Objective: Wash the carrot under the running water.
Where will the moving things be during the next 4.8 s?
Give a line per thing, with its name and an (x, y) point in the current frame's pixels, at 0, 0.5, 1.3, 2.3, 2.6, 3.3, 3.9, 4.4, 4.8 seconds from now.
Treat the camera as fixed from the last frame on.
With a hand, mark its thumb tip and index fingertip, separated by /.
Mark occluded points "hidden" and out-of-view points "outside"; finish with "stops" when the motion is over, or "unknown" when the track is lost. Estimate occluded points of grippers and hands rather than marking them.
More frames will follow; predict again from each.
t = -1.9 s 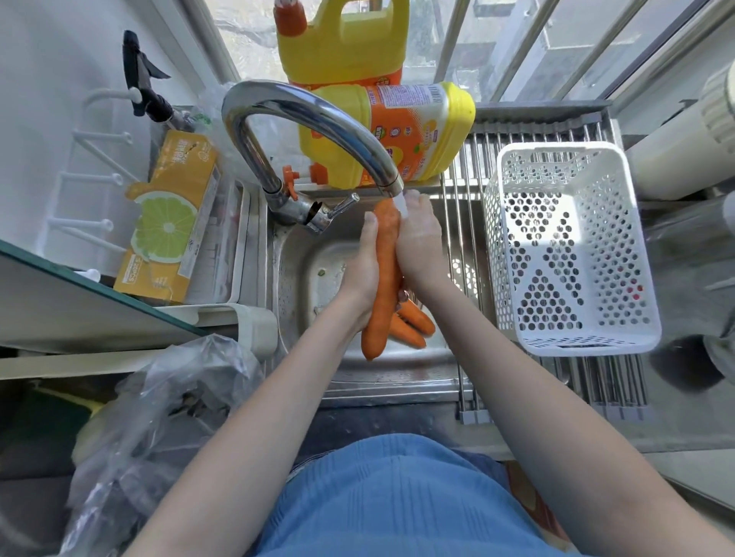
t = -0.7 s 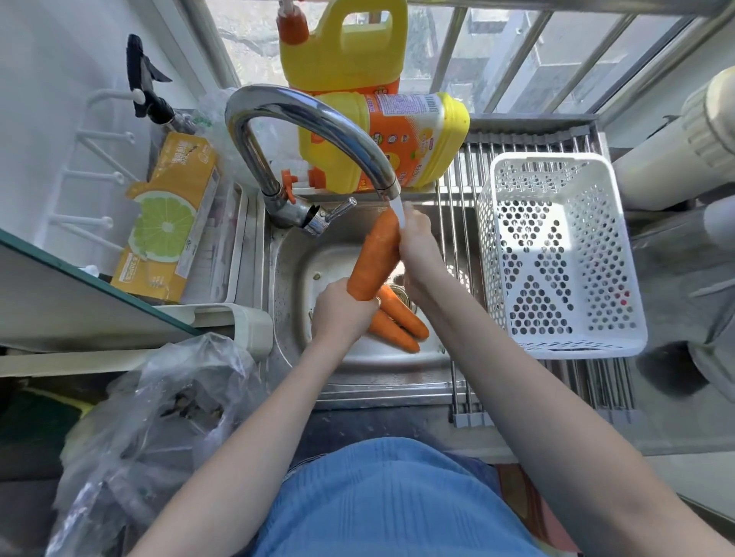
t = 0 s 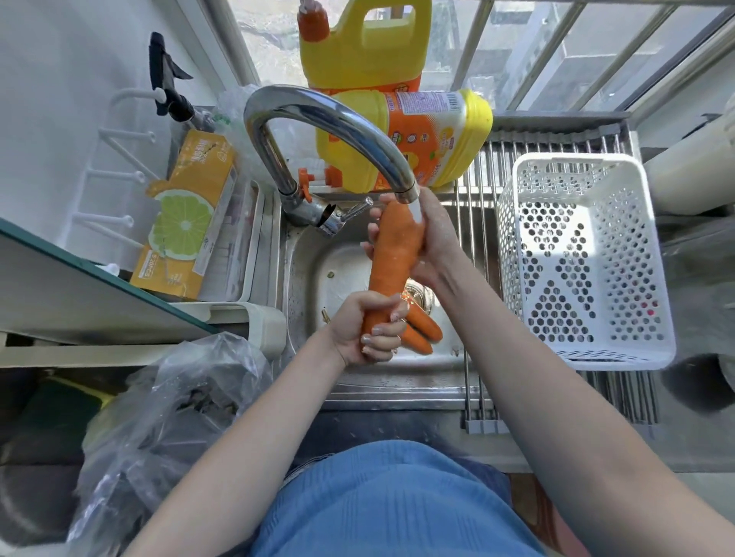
large thick carrot: (389, 270) (377, 263) (395, 257) (404, 240) (419, 226) (414, 234) (394, 250) (405, 259) (390, 271)
left hand: (415, 301)/(399, 318) (389, 280)/(388, 292) (424, 312)/(404, 320) (429, 284)/(411, 292) (421, 281)/(412, 282) (433, 295)/(431, 297) (376, 238)/(402, 293) (402, 241)/(410, 290) (416, 311)/(400, 322)
right hand: (404, 184)/(380, 201) (386, 201)/(403, 203) (402, 163)/(378, 173) (444, 167)/(383, 197) (468, 178)/(410, 196) (471, 168)/(414, 193) (447, 188)/(399, 201) (401, 183)/(416, 194) (408, 186)/(391, 199)

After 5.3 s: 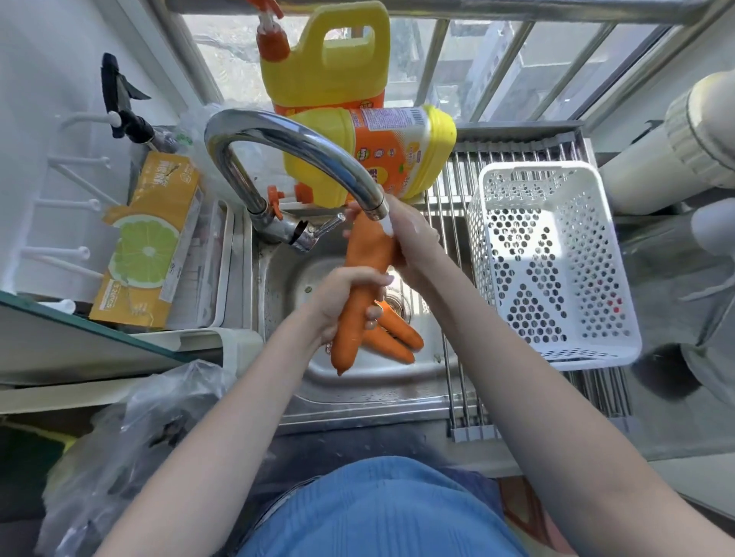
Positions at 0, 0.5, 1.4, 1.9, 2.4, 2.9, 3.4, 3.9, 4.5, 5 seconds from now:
large thick carrot: (362, 289) (368, 292) (366, 293) (360, 299) (365, 302) (386, 270) (398, 262) (380, 278) (357, 303) (376, 268)
left hand: (394, 283)/(387, 284) (369, 230)/(396, 283) (374, 254)/(378, 270) (365, 262)/(393, 291) (373, 282)/(390, 291) (385, 262)/(392, 270) (400, 254)/(405, 268) (407, 211)/(407, 260) (371, 242)/(401, 275) (356, 227)/(385, 242)
right hand: (364, 191)/(354, 212) (357, 209)/(356, 223) (371, 208)/(365, 223) (345, 220)/(340, 232) (371, 229)/(363, 240) (419, 210)/(399, 213) (437, 202)/(421, 206) (413, 200)/(386, 213) (371, 216)/(339, 225) (416, 218)/(363, 217)

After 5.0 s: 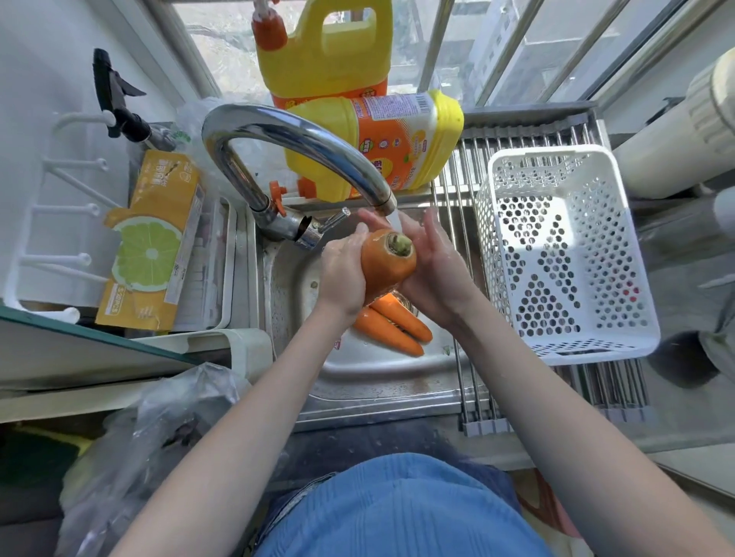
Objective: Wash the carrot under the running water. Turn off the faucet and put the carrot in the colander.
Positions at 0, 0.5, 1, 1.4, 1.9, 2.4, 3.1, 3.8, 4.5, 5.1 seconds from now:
large thick carrot: (384, 264) (388, 248) (382, 266) (379, 258) (383, 255) (393, 263) (370, 290) (351, 323) (371, 290) (390, 281)
slender carrot: (403, 317) (403, 317) (403, 317) (403, 317) (403, 317) (403, 317) (397, 308) (385, 294) (422, 272) (428, 275)
slender carrot: (388, 332) (388, 332) (388, 332) (388, 332) (388, 332) (388, 332) (388, 332) (377, 312) (405, 276) hidden
left hand: (362, 223)/(392, 237) (370, 229)/(355, 212) (409, 294)/(392, 286) (396, 291)/(381, 279) (396, 301)/(386, 318) (402, 298)/(393, 279) (386, 258)/(384, 269) (365, 291)/(362, 299) (394, 262)/(374, 253) (425, 262)/(415, 264)
right hand: (424, 210)/(369, 212) (417, 206)/(382, 214) (419, 190)/(386, 204) (398, 193)/(387, 204) (402, 175)/(378, 198) (405, 174)/(385, 206) (395, 284)/(399, 277) (358, 314)/(359, 286) (405, 213)/(374, 239) (410, 209)/(414, 217)

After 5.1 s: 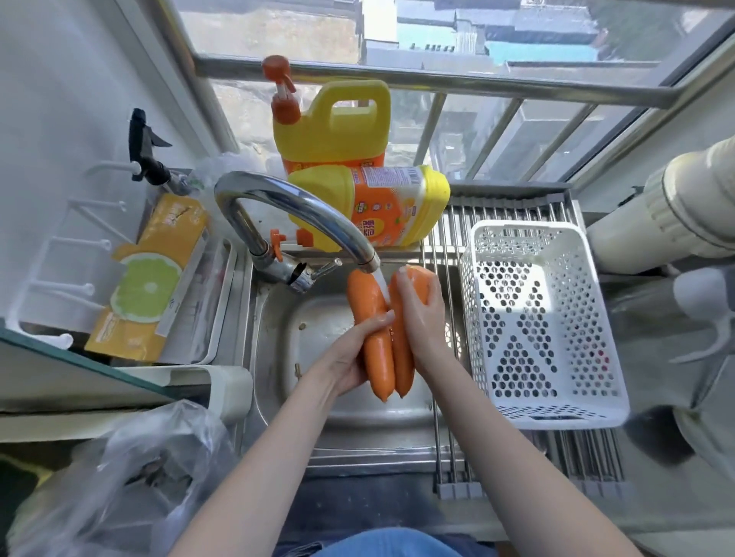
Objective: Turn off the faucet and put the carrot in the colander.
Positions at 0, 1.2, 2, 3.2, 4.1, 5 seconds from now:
large thick carrot: (373, 331) (347, 331) (323, 318) (328, 384) (370, 405) (344, 389)
slender carrot: (405, 330) (379, 324) (350, 310) (463, 318) (526, 345) (507, 349)
slender carrot: hidden (377, 345) (351, 325) (349, 370) (399, 378) (547, 324)
chrome faucet lever: (326, 270) (324, 269) (310, 259) stops
left hand: (405, 316)/(399, 316) (363, 307)/(389, 311) (331, 288)/(362, 290) (364, 397)/(360, 390) (416, 422)/(410, 400) (378, 366)/(359, 368)
right hand: (395, 266)/(400, 272) (330, 255)/(334, 263) (314, 244)/(320, 261) (440, 304)/(494, 287) (502, 294)/(504, 302) (524, 295)/(554, 275)

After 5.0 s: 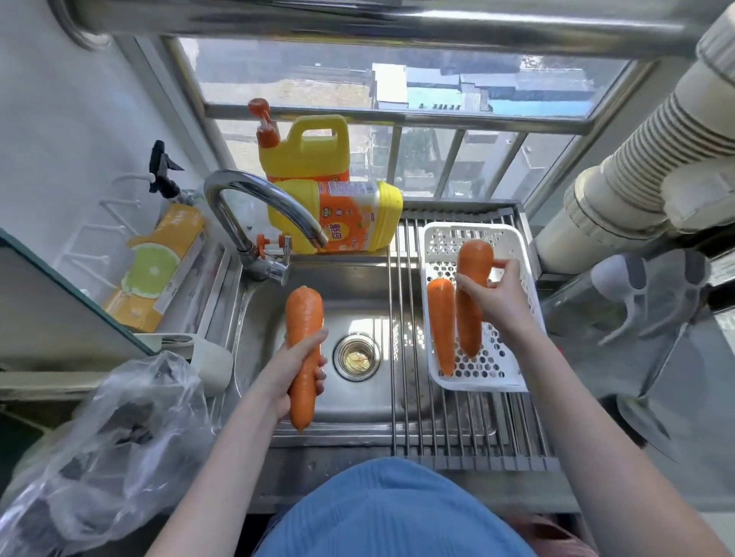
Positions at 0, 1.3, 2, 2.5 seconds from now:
large thick carrot: (303, 354) (366, 324) (498, 312) (495, 308)
slender carrot: (471, 296) (467, 322) stops
left hand: (331, 332)/(320, 341) (341, 319)/(351, 299) (445, 359)/(419, 305) (444, 366)/(420, 306)
right hand: (455, 276)/(484, 262) (347, 303)/(372, 298) (483, 301)/(509, 297) (496, 307)/(505, 294)

